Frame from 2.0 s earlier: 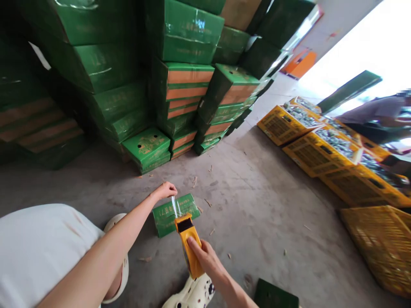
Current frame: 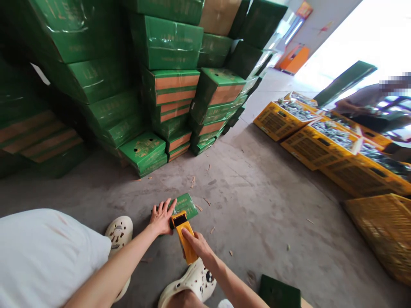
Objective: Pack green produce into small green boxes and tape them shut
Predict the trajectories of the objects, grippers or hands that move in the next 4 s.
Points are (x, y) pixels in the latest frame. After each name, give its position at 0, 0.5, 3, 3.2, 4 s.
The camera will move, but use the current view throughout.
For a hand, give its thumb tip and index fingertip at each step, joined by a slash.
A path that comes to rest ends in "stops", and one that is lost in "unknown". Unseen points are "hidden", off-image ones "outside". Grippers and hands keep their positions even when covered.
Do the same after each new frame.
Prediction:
orange tape dispenser: (185, 237) (193, 263) hidden (173, 233) (182, 248)
small green cardboard box: (175, 212) (174, 214) (166, 220) (160, 211) (169, 230)
left hand: (169, 233)/(175, 199) (168, 232)/(178, 201) (161, 241)/(165, 208) (158, 213)/(158, 197) (161, 246)/(163, 216)
right hand: (182, 226)/(184, 238) (188, 251)/(193, 268) unknown

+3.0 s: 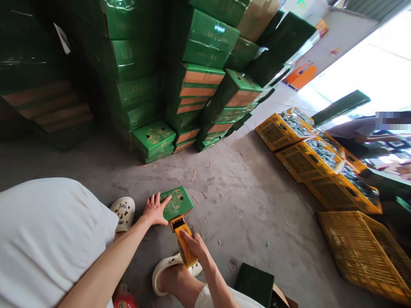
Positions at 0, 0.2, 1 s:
orange tape dispenser: hidden (178, 217) (184, 230)
small green cardboard box: (171, 205) (168, 197) (174, 214)
left hand: (163, 223)/(169, 195) (163, 198)/(164, 184) (163, 228)/(168, 202)

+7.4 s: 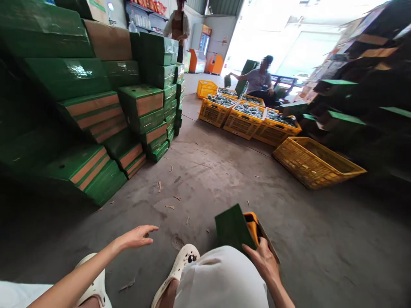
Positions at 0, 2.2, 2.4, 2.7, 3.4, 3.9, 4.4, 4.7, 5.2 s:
orange tape dispenser: (255, 230) (194, 225) stops
small green cardboard box: (243, 234) (151, 227) (149, 228) (149, 230) (149, 232) stops
left hand: (153, 240)/(160, 229) (137, 225)/(141, 224) (135, 222)/(139, 227) (133, 223)/(137, 227) (136, 233)/(142, 221) (136, 231)/(140, 228) (138, 239)/(144, 229) (139, 247)/(148, 228) (135, 240)/(145, 226)
right hand: (245, 241)/(253, 238) (167, 230)/(167, 227) (139, 238)/(141, 230) (145, 243)/(146, 228) (147, 239)/(147, 236) (147, 247)/(145, 247) (146, 247)/(145, 240) (149, 239)/(147, 236) (150, 242)/(149, 231)

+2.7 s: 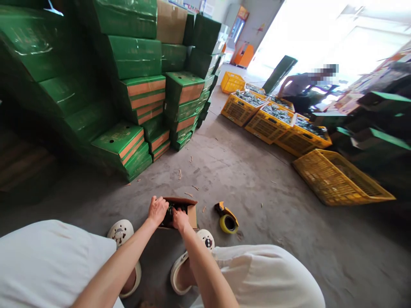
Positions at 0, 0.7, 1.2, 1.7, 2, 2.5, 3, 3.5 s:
left hand: (165, 204)/(167, 209) (167, 214)/(172, 205) (167, 212)/(169, 210) (167, 219)/(171, 211) (167, 226)/(173, 211) (165, 219)/(172, 209) (164, 222)/(172, 218) (164, 221)/(170, 214)
right hand: (172, 223)/(172, 211) (175, 221)/(174, 218) (175, 227)/(173, 227) (174, 227)/(171, 221) (177, 221)/(173, 218) (178, 223)/(176, 214) (189, 209)/(187, 209) (192, 209)/(189, 208)

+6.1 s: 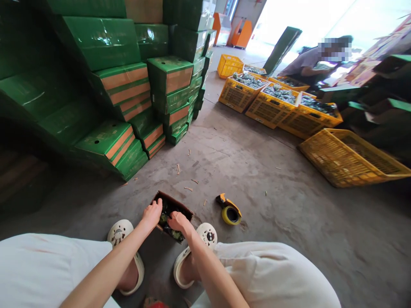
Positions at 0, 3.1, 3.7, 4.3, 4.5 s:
left hand: (155, 213)/(160, 206) (153, 214)/(151, 212) (153, 214)/(151, 213) (152, 215)/(151, 215) (152, 215)/(150, 216)
right hand: (170, 221)/(169, 222) (165, 240)/(174, 230) (174, 221)/(178, 219) (172, 212)/(174, 201) (172, 219)/(170, 209)

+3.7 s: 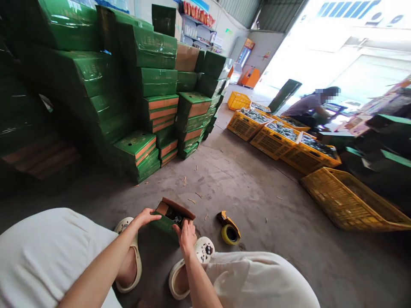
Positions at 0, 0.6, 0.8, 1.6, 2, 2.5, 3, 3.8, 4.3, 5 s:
orange tape dispenser: (229, 229) (229, 229) (229, 229) (229, 229) (229, 229) (229, 229) (229, 229) (229, 229) (225, 228) (199, 195)
small green cardboard box: (172, 217) (169, 219) (171, 218) (173, 222) (174, 220) (174, 219) (173, 220) (172, 226) (171, 226) (173, 223)
left hand: (160, 216)/(157, 215) (158, 217)/(156, 217) (158, 217)/(155, 218) (158, 239)/(168, 208) (161, 234)/(172, 206) (162, 230)/(173, 206) (163, 230)/(172, 208) (162, 233)/(171, 211) (163, 237)/(170, 211) (166, 237)/(171, 209)
right hand: (178, 226)/(181, 225) (177, 217)/(180, 207) (175, 224)/(175, 215) (167, 233)/(174, 216) (175, 229)/(175, 213) (167, 230)/(176, 208) (166, 230)/(175, 208) (197, 199)/(200, 198) (228, 219)/(233, 219) (201, 200)/(200, 196)

